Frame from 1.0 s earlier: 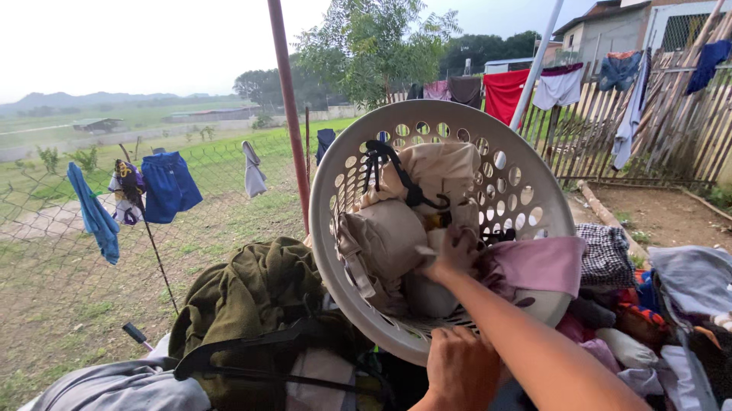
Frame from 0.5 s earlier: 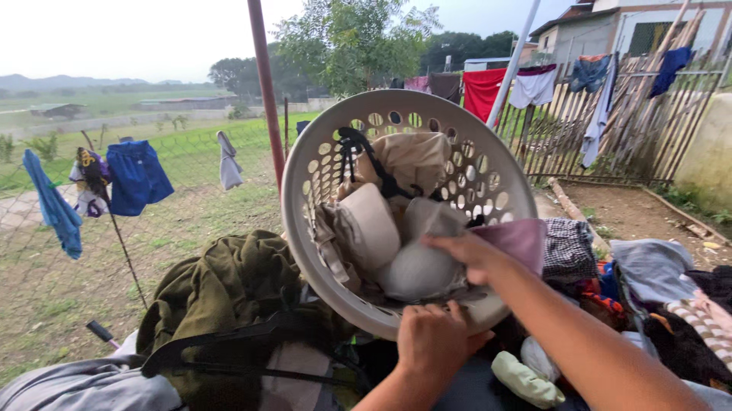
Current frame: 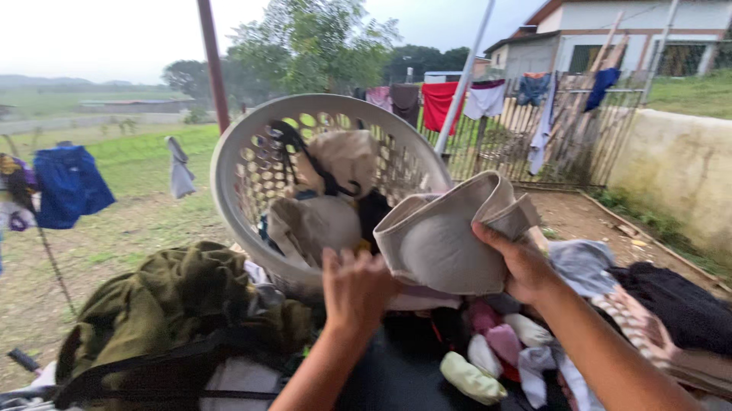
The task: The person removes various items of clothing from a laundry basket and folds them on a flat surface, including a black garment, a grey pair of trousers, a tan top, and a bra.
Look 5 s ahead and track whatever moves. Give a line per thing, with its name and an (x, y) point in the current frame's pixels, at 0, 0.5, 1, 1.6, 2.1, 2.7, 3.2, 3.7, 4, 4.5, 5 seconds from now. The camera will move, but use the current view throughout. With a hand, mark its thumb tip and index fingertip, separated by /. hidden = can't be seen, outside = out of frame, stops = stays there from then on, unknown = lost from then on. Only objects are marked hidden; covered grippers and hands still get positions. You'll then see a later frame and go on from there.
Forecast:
grey perforated laundry basket: (332, 202) (310, 206) (310, 212) stops
light grey-beige bra: (452, 242) (466, 312) (446, 328) (420, 332) (431, 339) (457, 360) (460, 322) (441, 351) (455, 332) (482, 303) (485, 295)
left hand: (391, 272)/(375, 272) (337, 219)/(332, 181) (391, 270)/(402, 265) (389, 292)/(403, 301) (405, 312)/(414, 317) (429, 373)/(419, 374) (401, 335)/(407, 345) (400, 310)/(417, 319) (410, 299)/(427, 305) (396, 313)/(413, 312) (452, 325)/(448, 305)
right hand: (481, 229)/(472, 224) (481, 284)/(476, 281) (482, 295)/(464, 309) (477, 306)/(466, 343) (491, 285)/(478, 279) (495, 276)/(486, 272) (561, 245)/(562, 241) (475, 309)/(472, 305) (470, 309)/(460, 305) (505, 270)/(487, 271) (511, 264)/(490, 268)

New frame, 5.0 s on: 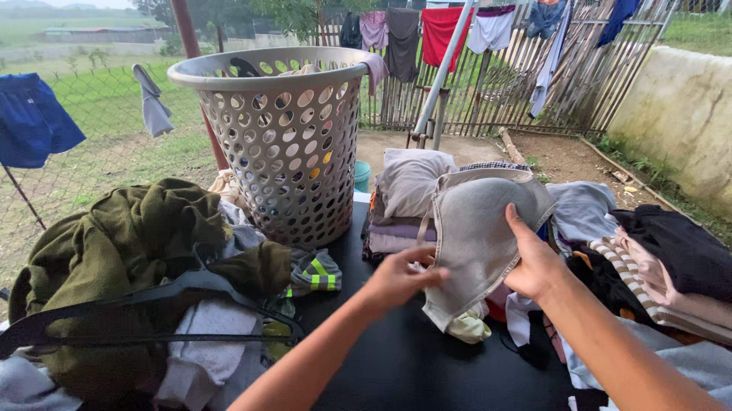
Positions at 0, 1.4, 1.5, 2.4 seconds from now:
light grey-beige bra: (480, 240) (357, 230) (346, 246) (357, 283)
left hand: (442, 271)/(439, 251) (311, 220)/(335, 215) (305, 238)/(330, 239) (355, 255)/(354, 246)
right hand: (511, 207)/(488, 211) (389, 222)/(379, 221) (372, 232)/(361, 238) (480, 233)/(472, 224)

